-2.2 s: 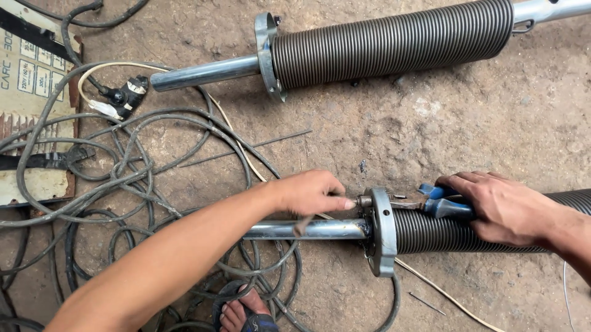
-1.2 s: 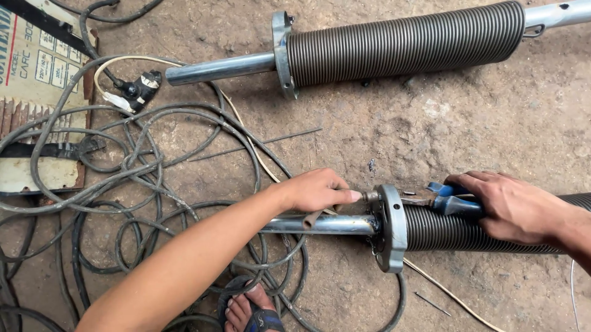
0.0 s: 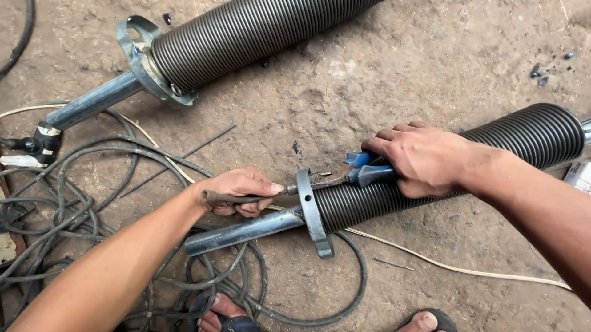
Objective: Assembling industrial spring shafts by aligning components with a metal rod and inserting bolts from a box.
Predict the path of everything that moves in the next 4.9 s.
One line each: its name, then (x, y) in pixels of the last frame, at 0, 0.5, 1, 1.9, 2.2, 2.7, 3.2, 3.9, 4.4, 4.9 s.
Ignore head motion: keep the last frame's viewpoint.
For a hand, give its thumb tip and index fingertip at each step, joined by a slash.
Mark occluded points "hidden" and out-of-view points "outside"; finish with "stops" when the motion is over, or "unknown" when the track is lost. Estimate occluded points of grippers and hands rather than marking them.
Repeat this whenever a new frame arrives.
Y-shaped socket wrench: (248, 197) (257, 210) (232, 209) (256, 205) (253, 208) (250, 208) (260, 203) (249, 220) (251, 219) (260, 212)
blue-handled pliers: (362, 172) (366, 173) (370, 168) (369, 172) (367, 173) (370, 172) (371, 171) (372, 177) (373, 176) (374, 166)
left hand: (280, 188)/(264, 208) (280, 200)/(261, 206) (262, 190)/(242, 210) (281, 191)/(258, 207) (286, 218)/(253, 213) (280, 187)/(266, 210) (291, 183)/(274, 207) (285, 188)/(258, 208) (286, 198)/(274, 209) (280, 192)/(272, 220)
right hand: (405, 182)/(369, 145) (402, 182)/(366, 146) (403, 178)/(371, 151) (391, 186)/(370, 147) (389, 185)/(368, 150) (394, 185)/(370, 151) (388, 188)/(371, 152) (395, 193)/(372, 153) (399, 188)/(373, 147) (400, 183)/(375, 149)

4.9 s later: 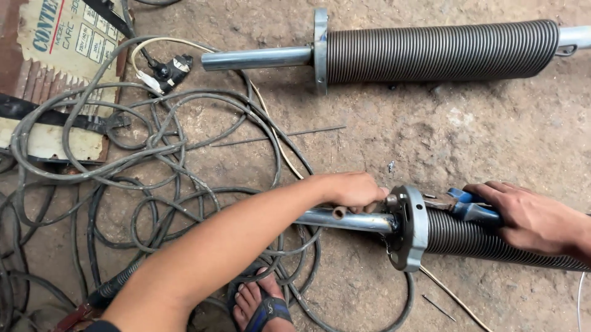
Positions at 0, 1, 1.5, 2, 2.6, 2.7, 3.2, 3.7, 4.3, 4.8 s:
Y-shaped socket wrench: (358, 204) (376, 186) (371, 184) (369, 186) (396, 197) (408, 200) (448, 222) (393, 200) (358, 157) (364, 161)
blue-handled pliers: (464, 207) (457, 212) (457, 216) (460, 221) (449, 221) (447, 221) (431, 209) (519, 304) (454, 321) (454, 321)
left hand: (386, 194)/(369, 215) (395, 189)/(372, 205) (402, 194)/(373, 207) (402, 200)/(372, 201) (405, 207)/(374, 211) (406, 209)/(376, 211) (404, 212)/(376, 217) (350, 212)/(335, 209) (333, 166)/(338, 156) unknown
right hand: (489, 230)/(467, 192) (479, 230)/(463, 189) (484, 232)/(463, 189) (486, 235)/(465, 195) (491, 235)/(465, 203) (495, 240)/(468, 203) (498, 238)/(479, 202) outside/(580, 283) outside outside

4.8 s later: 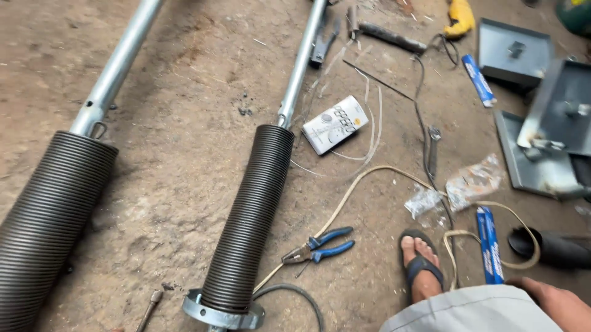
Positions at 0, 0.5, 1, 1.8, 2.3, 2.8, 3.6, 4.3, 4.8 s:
white Pepero box: (334, 124) (334, 124) (344, 120) (347, 125) (352, 127) (352, 130) (323, 148) (334, 119) (324, 136)
right hand: (513, 307)/(507, 282) (388, 122)/(385, 107) (380, 99)/(375, 103) (385, 104)/(372, 103) (369, 95)/(360, 97) (364, 87)/(351, 101) (390, 77)/(367, 75) (356, 53)/(343, 66) (362, 55)/(346, 74)

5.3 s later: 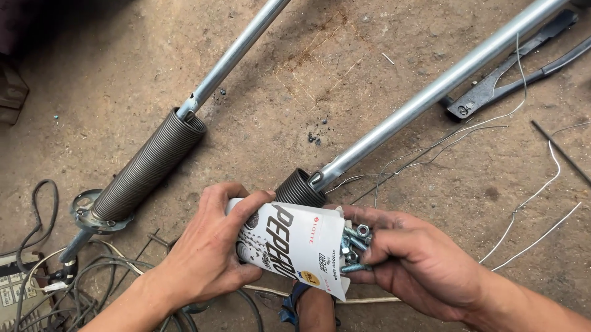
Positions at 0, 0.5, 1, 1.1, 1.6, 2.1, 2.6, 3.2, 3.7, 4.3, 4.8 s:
white Pepero box: (288, 243) (283, 245) (310, 248) (320, 249) (319, 238) (322, 244) (344, 239) (420, 247) (433, 244) (437, 247) (442, 237)
handful of steel bolts and nuts: (355, 246) (362, 244) (385, 249) (389, 249) (413, 254) (410, 261) (421, 251) (501, 265) (514, 259) (521, 261) (507, 235)
left hand: (260, 270)/(269, 195) (246, 271)/(260, 197) (280, 274)/(288, 197) (283, 265)/(299, 197) (282, 273)/(303, 190) (290, 264)/(309, 190) (320, 268)/(330, 191) (395, 264)/(407, 207) (406, 266)/(415, 202) (415, 265)/(421, 206) (426, 263)/(427, 205)
right hand: (363, 256)/(329, 214) (355, 201)/(313, 210) (364, 191)/(334, 201) (369, 191)/(341, 200) (405, 211)/(378, 212) (406, 249)/(378, 222) (412, 265)/(387, 223) (490, 272)/(471, 239) (506, 265)/(487, 236) (504, 255)/(483, 240) (512, 215)/(492, 208)

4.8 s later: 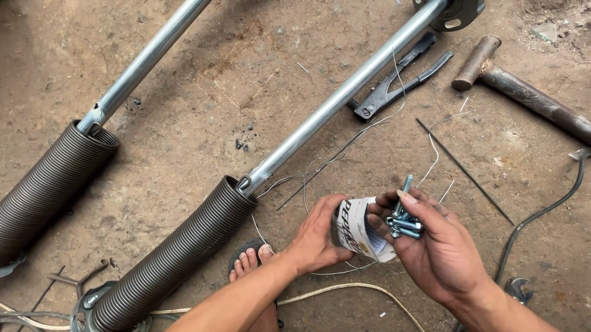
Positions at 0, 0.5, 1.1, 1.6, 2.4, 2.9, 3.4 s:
white Pepero box: (362, 228) (364, 229) (354, 230) (353, 237) (338, 221) (319, 225) (295, 229)
handful of steel bolts and nuts: (404, 218) (397, 220) (400, 214) (417, 220) (404, 226) (394, 231) (389, 234)
left hand: (351, 253)/(347, 200) (352, 256)/(346, 199) (344, 253)/(335, 199) (338, 254)/(333, 201) (291, 243)/(334, 182) (273, 257)/(313, 178) (248, 260)/(291, 172)
right hand: (406, 200)/(392, 196) (400, 205)/(396, 203) (401, 212)/(387, 210) (412, 212)/(399, 211) (381, 198)/(359, 200) (386, 202)/(364, 205) (382, 207)/(350, 211)

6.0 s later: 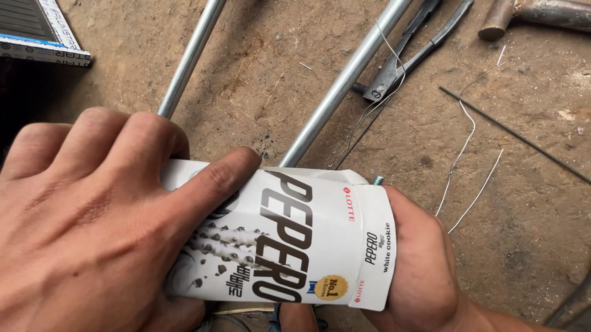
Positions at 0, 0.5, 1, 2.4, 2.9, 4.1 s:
white Pepero box: hidden (293, 229) (294, 238) (290, 259) (294, 259) (306, 261)
handful of steel bolts and nuts: (379, 183) (407, 182) (383, 223) (381, 223) (380, 230) (391, 233)
right hand: (357, 192)/(314, 181) (388, 180)/(323, 171) (372, 190)/(317, 185) (348, 241)/(319, 224) (350, 252)/(320, 226) (384, 254)/(343, 226)

